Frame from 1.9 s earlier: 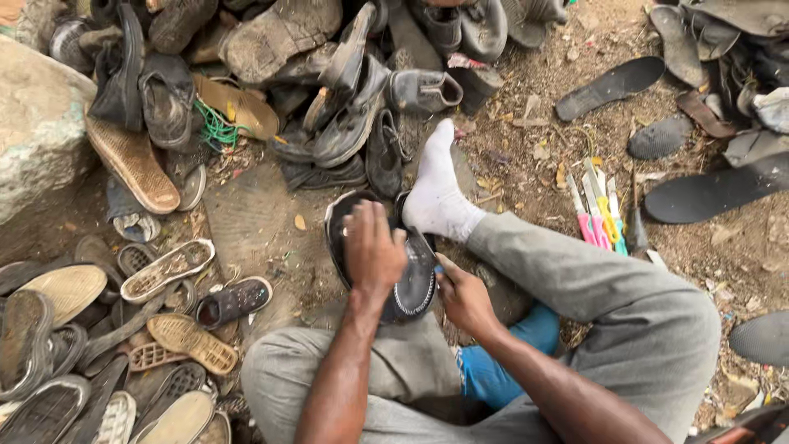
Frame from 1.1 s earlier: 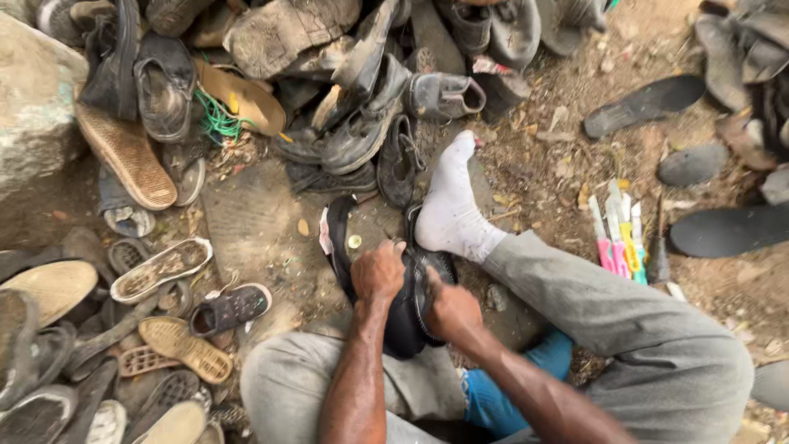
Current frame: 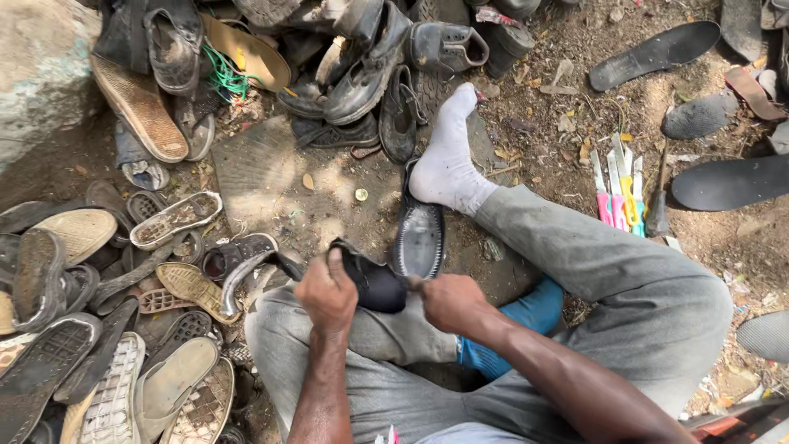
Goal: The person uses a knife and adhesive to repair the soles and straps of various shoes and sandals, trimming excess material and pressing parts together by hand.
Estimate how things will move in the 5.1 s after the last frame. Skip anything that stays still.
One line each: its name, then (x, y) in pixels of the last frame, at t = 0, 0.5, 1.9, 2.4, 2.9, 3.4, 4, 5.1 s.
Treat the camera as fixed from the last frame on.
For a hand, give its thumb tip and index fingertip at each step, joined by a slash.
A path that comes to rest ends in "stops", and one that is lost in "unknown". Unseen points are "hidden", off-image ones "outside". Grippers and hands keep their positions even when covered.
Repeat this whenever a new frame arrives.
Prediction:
blue-handled knife: (415, 285) (461, 264) (469, 245) (475, 233) (484, 237) (432, 272) (402, 230) (405, 279)
black shoe upper: (357, 279) (400, 89) hidden hidden hidden hidden hidden hidden
small dusty black strap shoe (upper): (366, 76) (366, 76) (366, 76) (353, 143) (361, 234) (379, 225) (390, 219) (403, 220)
left hand: (333, 253)/(332, 261) (466, 135)/(455, 96) (270, 198)/(257, 188) (392, 192)/(378, 189) (362, 262)/(348, 246) (385, 238)/(379, 245) (397, 237)/(388, 244) (399, 230)/(387, 240)
right hand: (428, 296)/(414, 285) (470, 271)/(464, 251) (481, 270)/(478, 247) (486, 257)/(483, 239) (493, 264)/(490, 240) (448, 296)/(445, 270) (419, 253)/(411, 234) (405, 294)/(407, 285)

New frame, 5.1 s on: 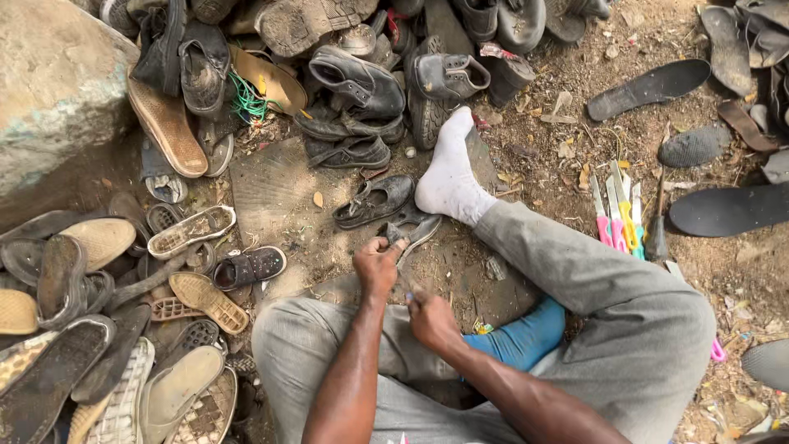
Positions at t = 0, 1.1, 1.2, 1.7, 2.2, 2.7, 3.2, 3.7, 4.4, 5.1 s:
blue-handled knife: (409, 291) (442, 322) (448, 317) (475, 310) (468, 307) (484, 312) (457, 253) (444, 288) (447, 289) (441, 322)
small dusty black strap shoe (upper): (408, 234) (445, 244) (452, 245) (480, 242) (483, 239) (443, 278) (411, 268) (416, 249) (431, 241) (440, 240)
left hand: (404, 244)/(393, 253) (444, 296)/(434, 283) (456, 292)/(443, 285) (493, 254)/(483, 264) (484, 245)/(490, 241) (476, 290)/(473, 288) (444, 235)/(435, 238) (415, 226)/(417, 231) (430, 273)/(417, 258) (438, 258)/(434, 262)
right hand: (410, 306)/(411, 298) (441, 332)/(439, 321) (445, 324)/(441, 319) (472, 325)/(475, 324) (465, 318)/(471, 317) (477, 316)/(475, 316) (454, 261)/(457, 266) (445, 299)/(448, 301) (452, 301)/(457, 296) (445, 330)/(449, 327)

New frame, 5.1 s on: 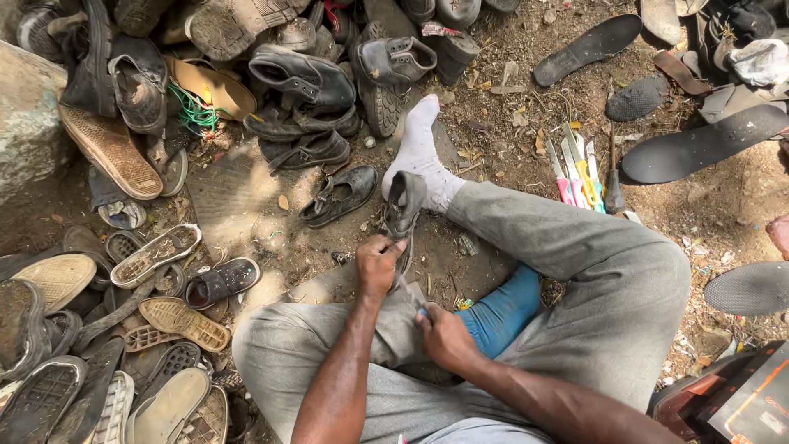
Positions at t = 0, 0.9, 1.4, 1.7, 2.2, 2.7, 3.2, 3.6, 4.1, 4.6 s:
blue-handled knife: (415, 303) (408, 238) (399, 287) (394, 284) (451, 317) (432, 262) (428, 260) (427, 247) (427, 232) (432, 236)
small dusty black strap shoe (upper): (401, 222) (363, 213) (355, 255) (343, 257) (217, 306) (352, 208) (319, 233) outside hidden hidden
left hand: (403, 241)/(400, 245) (376, 250)/(364, 250) (352, 253)/(346, 268) (347, 266)/(344, 273) (267, 294)/(264, 294) (391, 251)/(378, 238) (343, 226)/(322, 220) (668, 206)/(673, 117) (386, 254)/(386, 262) (180, 304)/(174, 294)
right hand: (420, 311)/(424, 308) (419, 258)/(415, 247) (400, 294)/(403, 298) (400, 288)/(398, 287) (466, 329)/(434, 302) (445, 273)/(438, 258) (436, 271)/(431, 255) (443, 263)/(436, 247) (438, 252)/(431, 236) (438, 254)/(434, 237)

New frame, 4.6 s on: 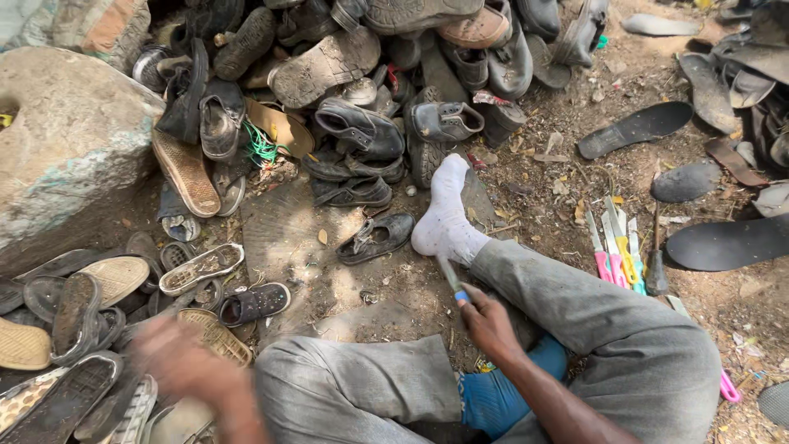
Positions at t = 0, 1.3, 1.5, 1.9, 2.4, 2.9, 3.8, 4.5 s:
blue-handled knife: (455, 284) (419, 264) (428, 290) (414, 292) (407, 307) (439, 306) (455, 310) (477, 305)
small black buckle shoe (upper): (375, 238) (410, 255) (413, 255) (411, 257) (413, 260) (434, 262) (454, 261) (460, 259)
left hand: (222, 315)/(219, 305) (396, 265)/(401, 270) (405, 265)/(403, 267) (409, 264)/(404, 264) (406, 265)/(403, 261) (438, 286)/(432, 285) (451, 258)/(455, 255) (469, 286)/(465, 288)
right hand: (459, 302)/(457, 285) (434, 298)/(430, 277) (436, 307)/(432, 291) (416, 300)/(410, 301) (409, 318)/(409, 310) (434, 309)/(435, 301) (451, 326)/(455, 324) (474, 309)/(478, 296)

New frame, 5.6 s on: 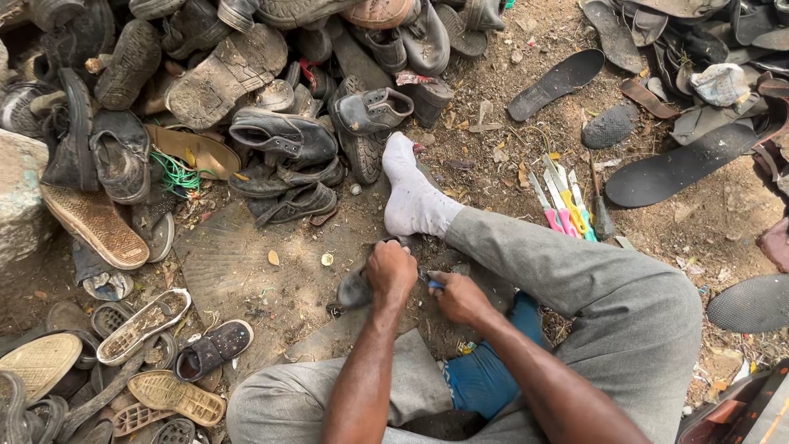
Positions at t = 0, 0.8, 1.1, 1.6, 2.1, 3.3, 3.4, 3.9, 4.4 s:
blue-handled knife: (432, 282) (421, 279) (411, 276) (403, 290) (397, 321) (426, 355) (416, 346) (424, 321) (404, 321)
small black buckle shoe (upper): (367, 280) (386, 279) (377, 276) (364, 272) (361, 267) (388, 292) (379, 294) (353, 291) (355, 295)
left hand: (405, 248)/(400, 253) (395, 264)/(393, 263) (391, 266)/(386, 269) (380, 268)/(375, 268) (364, 270)/(364, 262) (400, 301)/(385, 279) (390, 300)/(382, 280) (370, 310)/(363, 316) (378, 313)/(366, 322)
right hand: (434, 286)/(430, 273) (431, 286)/(424, 282) (418, 283)/(416, 273) (413, 302)/(403, 283) (409, 339)/(402, 323) (420, 363)/(421, 350) (411, 354)/(413, 340) (434, 346)/(428, 324) (415, 329)/(411, 321)

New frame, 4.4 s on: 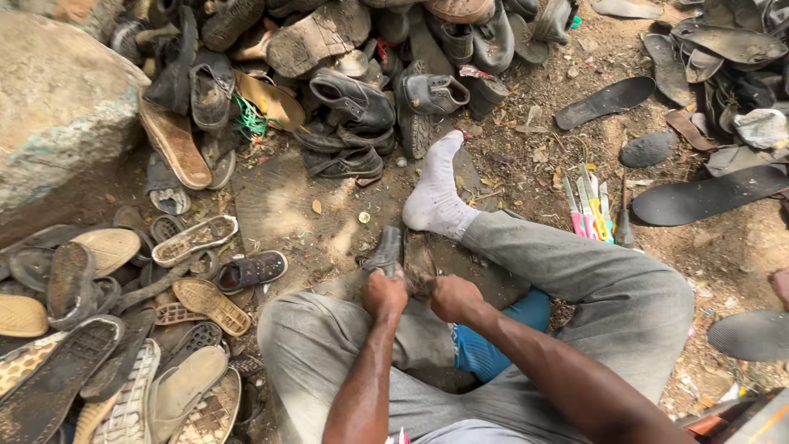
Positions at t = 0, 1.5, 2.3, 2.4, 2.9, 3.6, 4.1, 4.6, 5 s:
blue-handled knife: (425, 282) (478, 284) (468, 271) (454, 276) (458, 278) (461, 277) (451, 289) (401, 239) (411, 249)
small black buckle shoe (upper): (385, 253) (702, 86) hidden hidden hidden hidden hidden hidden hidden
small worn black strap shoe: (343, 163) (343, 163) (343, 163) (343, 163) (331, 170) (341, 222) (394, 235) (394, 231) (395, 228)
left hand: (403, 272)/(390, 280) (530, 224)/(499, 177) (301, 267)/(294, 258) (292, 238)/(285, 231) (375, 166)/(367, 175) (358, 234)/(351, 237) (397, 251)/(390, 250) (395, 245)/(387, 249) (396, 242)/(386, 246)
right hand: (434, 290)/(431, 284) (487, 300)/(479, 278) (479, 290)/(474, 270) (474, 300)/(468, 282) (471, 291)/(466, 279) (474, 293)/(469, 275) (464, 307)/(459, 285) (420, 264)/(408, 244) (416, 260)/(414, 268)

